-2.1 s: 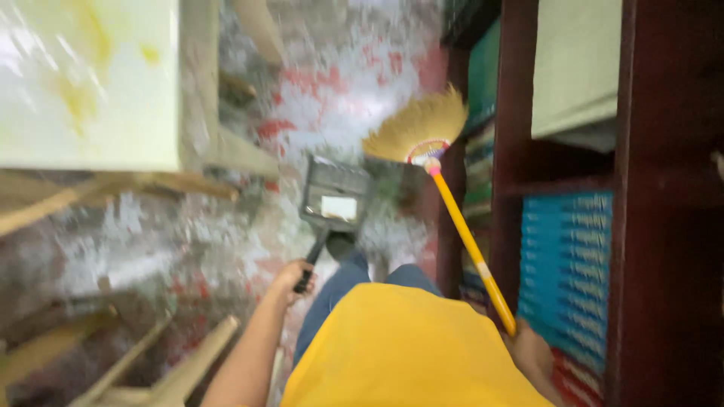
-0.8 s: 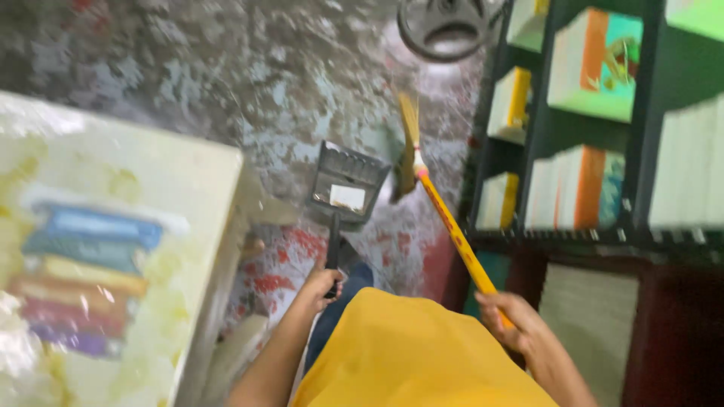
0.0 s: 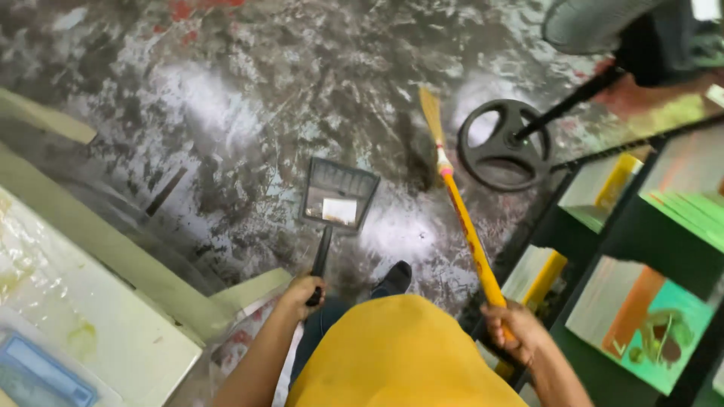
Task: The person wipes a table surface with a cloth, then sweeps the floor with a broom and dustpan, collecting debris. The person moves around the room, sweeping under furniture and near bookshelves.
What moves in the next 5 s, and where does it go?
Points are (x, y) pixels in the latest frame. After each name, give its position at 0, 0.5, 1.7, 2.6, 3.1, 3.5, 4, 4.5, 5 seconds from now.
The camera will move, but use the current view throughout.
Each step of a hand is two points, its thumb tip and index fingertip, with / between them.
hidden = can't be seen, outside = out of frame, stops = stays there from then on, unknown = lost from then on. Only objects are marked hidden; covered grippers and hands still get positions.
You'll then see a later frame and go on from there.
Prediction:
straw broom with orange handle: (458, 203) (390, 145) (539, 209) (481, 211) (390, 214) (372, 301) (297, 140) (161, 184) (121, 142)
black long-handled dustpan: (337, 207) (307, 144) (407, 139) (413, 120) (401, 120) (381, 119) (337, 115) (293, 108) (252, 120)
left hand: (320, 283)/(321, 279) (302, 220)/(301, 212) (348, 167)/(347, 168) (363, 98)/(359, 100) (365, 95)/(361, 97) (338, 73)/(335, 73) (315, 64)/(314, 63) (277, 33)/(281, 43) (250, 54)/(252, 61)
right hand: (484, 310)/(488, 312) (440, 228)/(439, 233) (501, 293)/(508, 286) (422, 239)/(426, 252) (275, 275)/(287, 285) (299, 286)/(300, 291) (169, 143)/(188, 159) (83, 107)/(87, 123) outside

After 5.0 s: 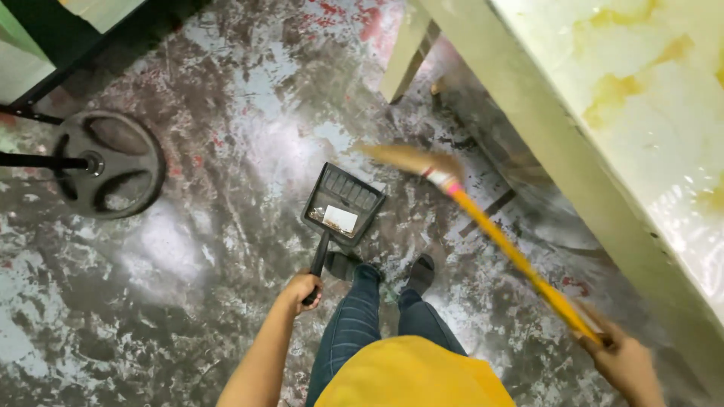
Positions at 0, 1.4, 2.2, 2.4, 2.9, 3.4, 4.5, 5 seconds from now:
straw broom with orange handle: (475, 213) (532, 320) (571, 296) (515, 316) (620, 380) (470, 356) (419, 352) (435, 219)
black long-handled dustpan: (340, 215) (399, 285) (461, 294) (461, 306) (433, 330) (414, 345) (342, 329) (308, 336)
left hand: (319, 284)/(320, 279) (370, 329)/(370, 328) (425, 366)/(415, 348) (429, 354)/(424, 342) (398, 382)/(400, 370) (384, 383)/(387, 379) (328, 371)/(328, 366) (290, 390)/(291, 380)
right hand: (571, 332)/(579, 304) outside (569, 357)/(570, 353) outside/(562, 400) outside outside outside/(540, 391) (468, 282)/(479, 267)

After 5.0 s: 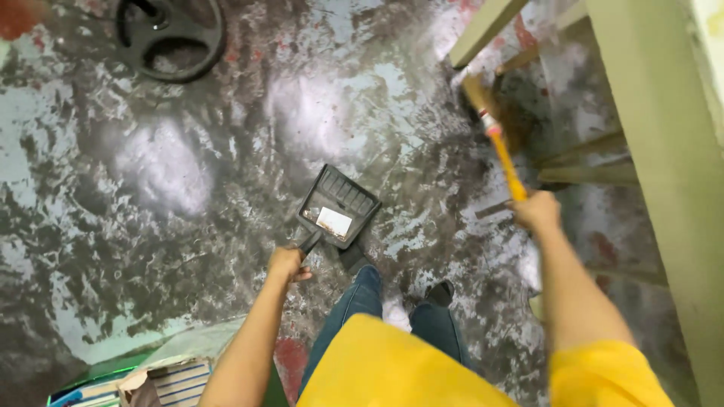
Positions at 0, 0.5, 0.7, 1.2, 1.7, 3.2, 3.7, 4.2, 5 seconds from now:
straw broom with orange handle: (498, 141) (400, 213) (448, 171) (382, 204) (442, 106) outside outside outside outside
black long-handled dustpan: (336, 215) (322, 213) (322, 212) (316, 210) (322, 171) outside outside outside outside
left hand: (304, 256)/(304, 251) (298, 255)/(298, 253) (299, 256)/(299, 254) (308, 256)/(305, 258) (295, 240)/(297, 240) (261, 22)/(260, 25) (282, 5)/(281, 6) (300, 10)/(298, 10) outside
right hand: (509, 210)/(522, 202) (504, 277)/(503, 257) (558, 272)/(561, 248) (444, 267)/(449, 254) (569, 234)/(564, 199) outside outside outside outside

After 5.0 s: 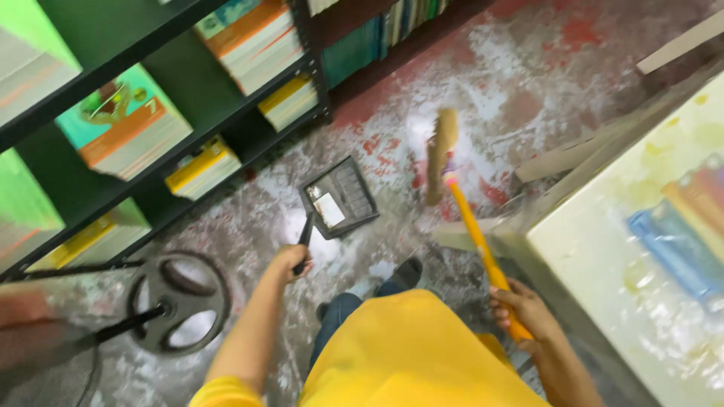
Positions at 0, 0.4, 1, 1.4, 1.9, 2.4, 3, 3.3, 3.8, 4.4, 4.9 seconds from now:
straw broom with orange handle: (462, 206) (462, 188) (453, 197) (424, 256) (462, 338) outside outside outside outside outside outside
black long-handled dustpan: (335, 203) (371, 187) (334, 166) (344, 173) (390, 236) (456, 319) (480, 366) (482, 377) outside outside outside
left hand: (306, 257)/(309, 259) (285, 257)/(290, 242) (278, 181)/(277, 185) (292, 174)/(292, 177) (337, 231)/(341, 228) (433, 305)/(430, 304) (509, 354)/(505, 350) (548, 379)/(537, 370) outside outside outside
right hand: (496, 292)/(494, 286) (490, 278)/(491, 271) (463, 264)/(475, 237) (441, 344)/(438, 322) outside outside outside outside outside outside outside

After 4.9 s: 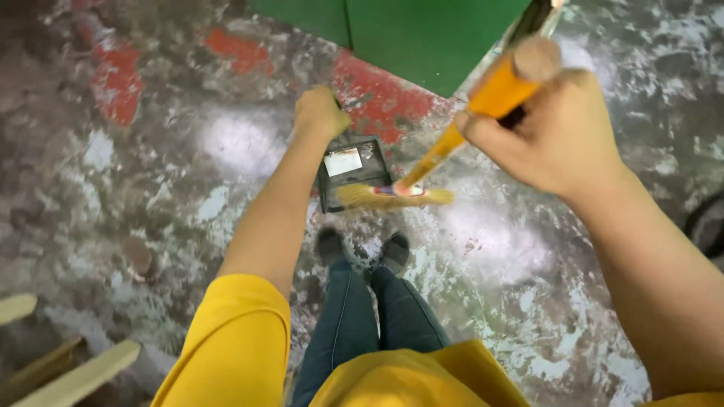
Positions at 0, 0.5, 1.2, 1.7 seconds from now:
straw broom with orange handle: (436, 153) (396, 61) (410, 34) (404, 52)
black long-handled dustpan: (351, 168) (367, 89) (376, 52) (374, 69)
left hand: (336, 120)/(334, 111) (382, 24)/(377, 16) outside (303, 193)/(311, 184)
right hand: (470, 113)/(494, 99) outside outside (420, 341)/(418, 341)

